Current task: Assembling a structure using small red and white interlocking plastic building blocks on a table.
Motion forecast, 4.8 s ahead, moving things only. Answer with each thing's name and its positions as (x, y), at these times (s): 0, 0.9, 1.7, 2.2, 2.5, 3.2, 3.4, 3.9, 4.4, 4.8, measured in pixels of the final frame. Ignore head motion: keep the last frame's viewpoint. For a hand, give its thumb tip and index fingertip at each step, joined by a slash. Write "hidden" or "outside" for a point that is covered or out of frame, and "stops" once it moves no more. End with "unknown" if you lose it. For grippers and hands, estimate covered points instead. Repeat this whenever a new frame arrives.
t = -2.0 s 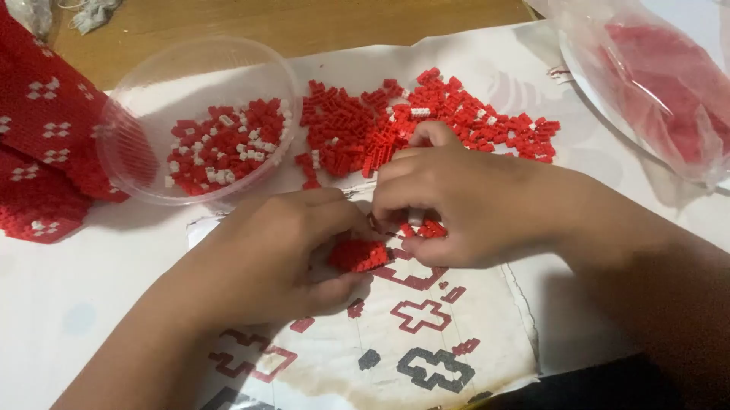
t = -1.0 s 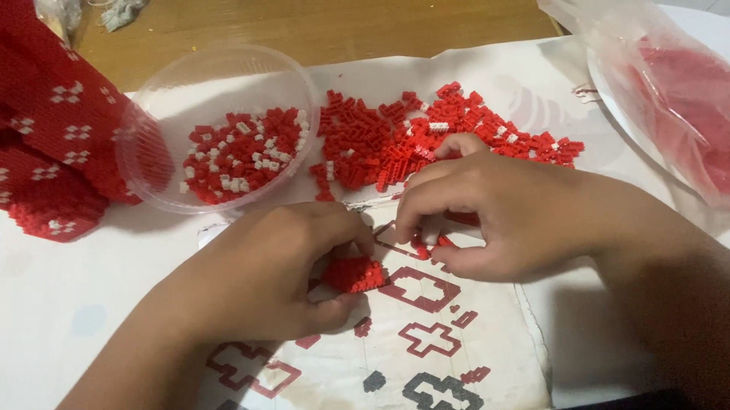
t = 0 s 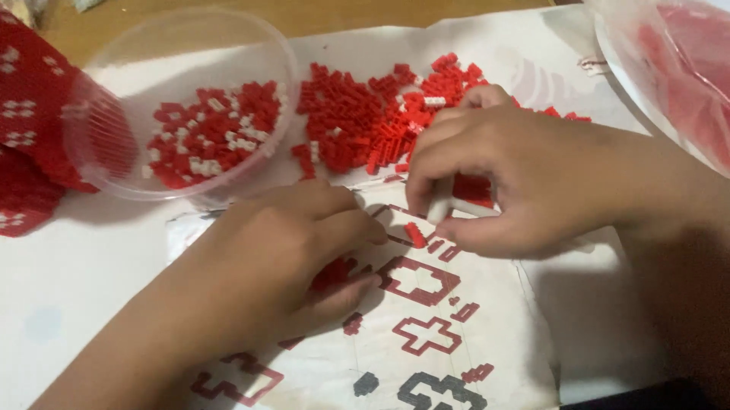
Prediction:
red block assembly: (332, 273) (309, 283) stops
long red brick: (415, 235) (404, 229) (399, 238) (405, 263) (405, 263) (405, 263) (405, 263) (405, 263) (409, 264) (397, 235)
small red brick: hidden hidden hidden hidden hidden hidden (368, 143) (364, 183) (349, 191) (350, 179)
left hand: (371, 285)/(385, 245) (386, 246)/(386, 213) (366, 221)/(360, 203) (277, 165)/(298, 150) (317, 210)/(331, 186) (332, 220)/(331, 185) (347, 206)/(342, 162) (355, 190)/(375, 181) (351, 199)/(366, 186) (349, 192)/(363, 165)
right hand: (440, 232)/(430, 223) (404, 245)/(409, 227) (396, 245)/(403, 234) (405, 159)/(407, 158) (394, 162)/(400, 166) (360, 146)/(362, 141) (366, 151)/(374, 139) (350, 173)/(372, 185) (422, 313)/(437, 255) (405, 257)/(395, 232)

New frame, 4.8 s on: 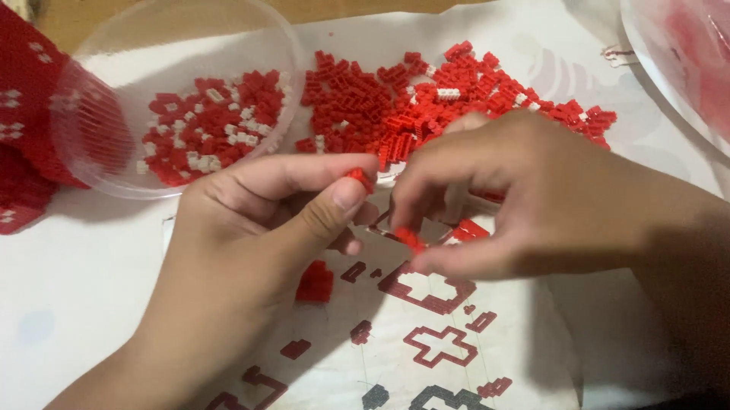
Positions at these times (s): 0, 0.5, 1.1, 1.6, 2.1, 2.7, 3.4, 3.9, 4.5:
long red brick: (409, 239) (392, 185) (393, 165) (393, 173) stops
left hand: (359, 193)/(373, 162) (373, 203)/(376, 172) (351, 189)/(362, 146) (354, 188)/(359, 138) (350, 182)/(361, 145) (356, 188)/(360, 135) (359, 191)/(353, 157) (359, 193)/(351, 160) (363, 195)/(346, 167)
right hand: (418, 262)/(407, 236) (387, 212)/(398, 170) (395, 190)/(386, 120) (402, 192)/(395, 143) (408, 186)/(397, 146) (413, 186)/(406, 152) (413, 186)/(406, 149) (411, 184)/(405, 154) (403, 188)/(409, 164)

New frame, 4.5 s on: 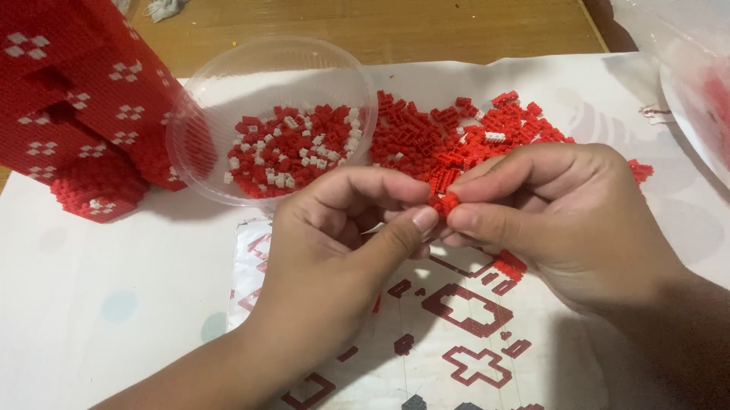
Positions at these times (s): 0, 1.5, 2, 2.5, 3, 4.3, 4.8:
long red brick: (449, 205) (451, 213) (450, 215) (450, 204) (461, 222) (460, 238) (459, 217)
small red brick: (436, 203) (437, 212) (436, 215) (437, 204) (446, 222) (448, 240) (449, 219)
left hand: (432, 220)/(420, 196) (436, 225)/(372, 230) (434, 226)/(358, 232) (432, 220)/(366, 222) (437, 236)/(361, 244) (436, 243)/(337, 275) (443, 235)/(358, 257)
right hand: (459, 218)/(465, 197) (458, 233)/(462, 213) (459, 235)/(463, 219) (460, 224)/(465, 203) (461, 243)/(475, 216) (459, 266)/(477, 236) (470, 243)/(480, 211)

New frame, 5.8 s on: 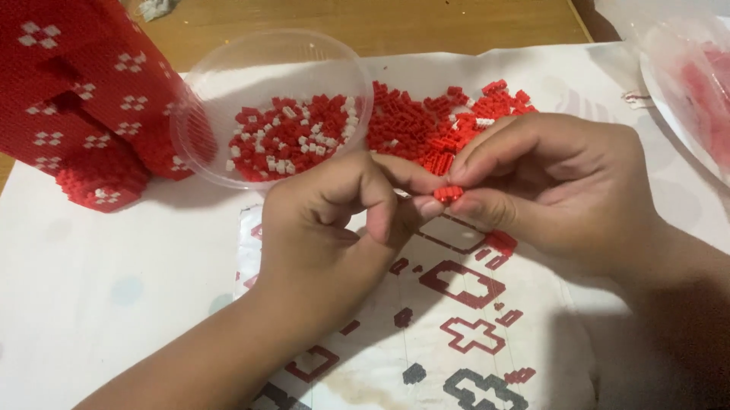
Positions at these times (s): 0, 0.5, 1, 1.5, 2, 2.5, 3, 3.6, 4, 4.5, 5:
long red brick: (451, 194) (446, 188) (445, 190) (430, 167) (427, 161) (428, 164) (427, 164) (407, 139) (358, 115) (454, 193) (463, 201)
left hand: (430, 207)/(382, 242) (431, 204)/(396, 233) (432, 203)/(396, 227) (418, 183)/(381, 214) (410, 178)/(378, 211) (408, 186)/(379, 213) (410, 181)/(378, 212) (388, 163)/(359, 189) (341, 140)/(307, 151) (421, 210)/(399, 236) (451, 211)/(438, 220)
right hand: (460, 217)/(462, 179) (446, 207)/(457, 174) (447, 213)/(455, 179) (476, 147)/(476, 140) (531, 69)/(521, 89) (534, 61)/(521, 83) (512, 84)/(510, 98) (481, 108)/(498, 130) (476, 133)/(470, 133) (461, 214)/(450, 178) (467, 216)/(473, 198)

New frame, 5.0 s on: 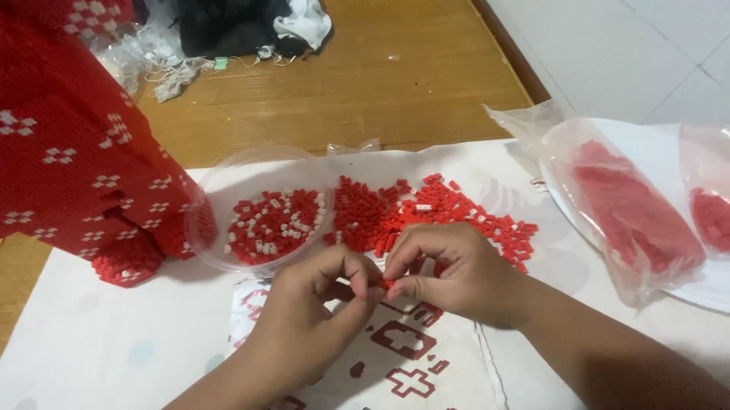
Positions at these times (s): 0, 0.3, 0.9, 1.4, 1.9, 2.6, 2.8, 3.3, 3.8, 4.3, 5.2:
long red brick: (384, 284) (392, 263) (379, 260) (379, 266) (382, 264) (381, 271) (380, 271) (383, 274) (379, 267) stops
tiny red brick: hidden hidden hidden hidden hidden (422, 243) (409, 259) (393, 258) (395, 256) (395, 260) (397, 264)
left hand: (377, 290)/(364, 299) (385, 262)/(358, 267) (370, 261)/(372, 259) (383, 275)/(355, 268) (385, 274)/(367, 265) (380, 277)/(383, 257) (384, 279)/(389, 257) (387, 283)/(390, 262) (381, 276)/(384, 252) (375, 274)/(376, 242) (378, 275)/(374, 246)
right hand: (387, 294)/(393, 280) (400, 271)/(397, 253) (458, 200)/(455, 210) (486, 212)/(492, 225) (475, 238)/(481, 245) (420, 253)/(433, 239) (402, 272)/(397, 252) (399, 266)/(399, 257) (402, 266)/(391, 250) (401, 269)/(391, 254) (405, 271)/(399, 254)

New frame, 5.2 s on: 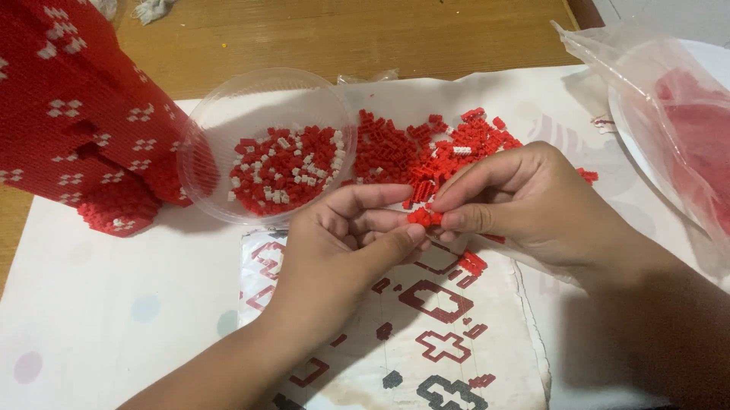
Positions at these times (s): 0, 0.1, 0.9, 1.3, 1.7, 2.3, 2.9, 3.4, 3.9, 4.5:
left hand: (417, 232)/(410, 195) (418, 230)/(411, 198) (422, 239)/(410, 202) (426, 241)/(409, 210) (416, 232)/(404, 200) (418, 237)/(394, 213) (419, 239)/(379, 222) (416, 227)/(391, 208) (420, 227)/(421, 212) (417, 225)/(421, 202)
right hand: (447, 226)/(439, 205) (445, 224)/(437, 207) (441, 230)/(442, 216) (442, 237)/(446, 220) (449, 220)/(434, 203) (436, 220)/(446, 226) (438, 222)/(449, 225) (443, 226)/(434, 207) (440, 230)/(435, 214) (433, 221)/(428, 217)

